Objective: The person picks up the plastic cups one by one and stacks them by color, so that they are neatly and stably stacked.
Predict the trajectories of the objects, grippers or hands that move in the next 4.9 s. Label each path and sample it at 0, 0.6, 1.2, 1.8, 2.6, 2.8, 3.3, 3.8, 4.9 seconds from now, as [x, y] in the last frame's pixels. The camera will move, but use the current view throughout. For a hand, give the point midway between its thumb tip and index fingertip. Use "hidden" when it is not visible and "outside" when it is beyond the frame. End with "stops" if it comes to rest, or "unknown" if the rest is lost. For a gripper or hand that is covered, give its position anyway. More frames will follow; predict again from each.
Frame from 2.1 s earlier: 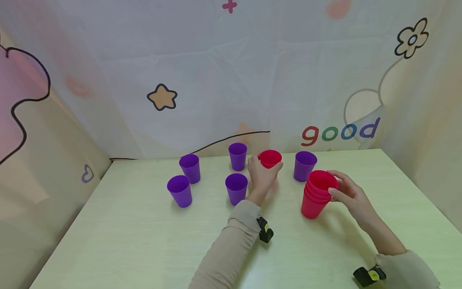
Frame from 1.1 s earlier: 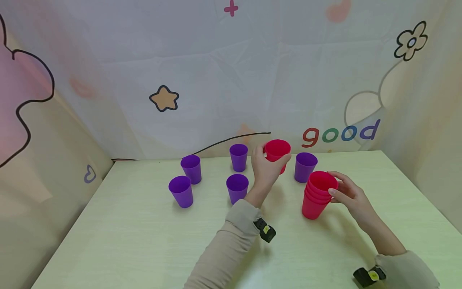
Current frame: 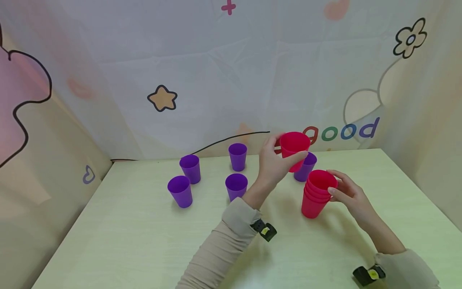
red plastic cup: [294, 150] [304, 147] [318, 154] [322, 162] [322, 170] [323, 173] [322, 177] stops
left hand: [293, 143] [304, 139] [314, 147] [319, 154] [320, 164] [321, 167] [318, 172] [317, 173] [287, 180]

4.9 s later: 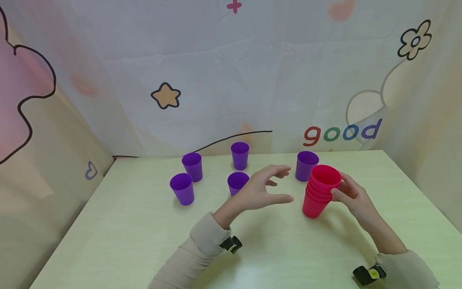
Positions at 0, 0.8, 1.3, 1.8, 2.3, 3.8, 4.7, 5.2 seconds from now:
left hand: [290, 180] [246, 181] [219, 180] [192, 178] [185, 178] stops
right hand: [325, 178] [326, 177] [325, 177] [325, 177] [328, 174] [284, 169] [249, 175] [244, 178]

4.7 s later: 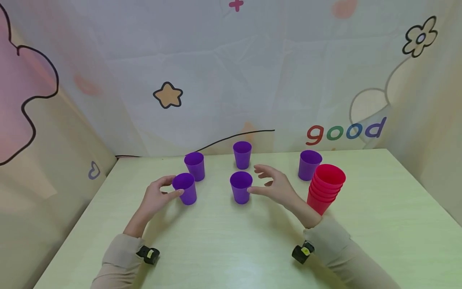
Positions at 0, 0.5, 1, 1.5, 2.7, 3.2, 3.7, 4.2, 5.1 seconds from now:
purple plastic cup: [241, 187] [241, 187] [241, 186] [238, 186] [215, 171] [200, 164] [187, 164] [183, 169] [182, 179]
right hand: [252, 175] [246, 177] [243, 178] [241, 177] [218, 164] [205, 158] [194, 157] [188, 163] [189, 174]

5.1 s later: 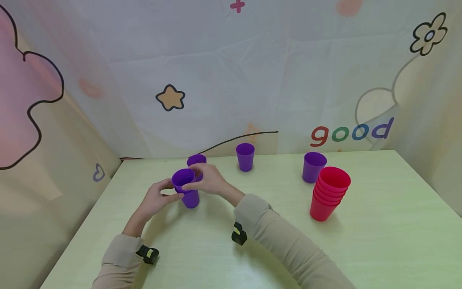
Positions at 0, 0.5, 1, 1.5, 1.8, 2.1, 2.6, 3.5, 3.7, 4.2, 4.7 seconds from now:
right hand: [191, 176] [192, 178] [199, 167] [203, 159] [202, 160] [202, 160] [201, 162] [205, 160] [204, 159] [204, 152] [202, 148]

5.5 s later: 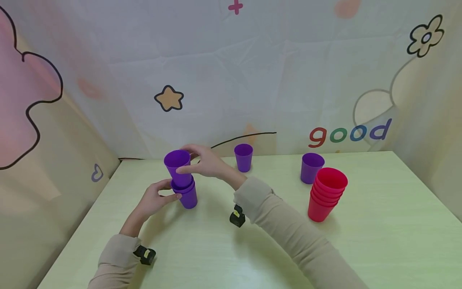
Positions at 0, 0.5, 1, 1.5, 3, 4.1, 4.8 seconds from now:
purple plastic cup: [179, 168] [179, 175] [181, 179] stops
right hand: [184, 160] [183, 170] [185, 176] [188, 176] [242, 155] [244, 151] [244, 156]

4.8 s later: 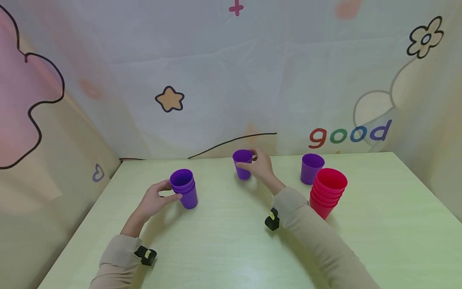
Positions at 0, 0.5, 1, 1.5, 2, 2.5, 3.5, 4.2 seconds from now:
purple plastic cup: [243, 164] [243, 166] [243, 168] [235, 166] [222, 164] [206, 162] [180, 161] [178, 168]
right hand: [244, 156] [244, 159] [244, 160] [237, 158] [225, 156] [209, 154] [184, 154] [182, 164]

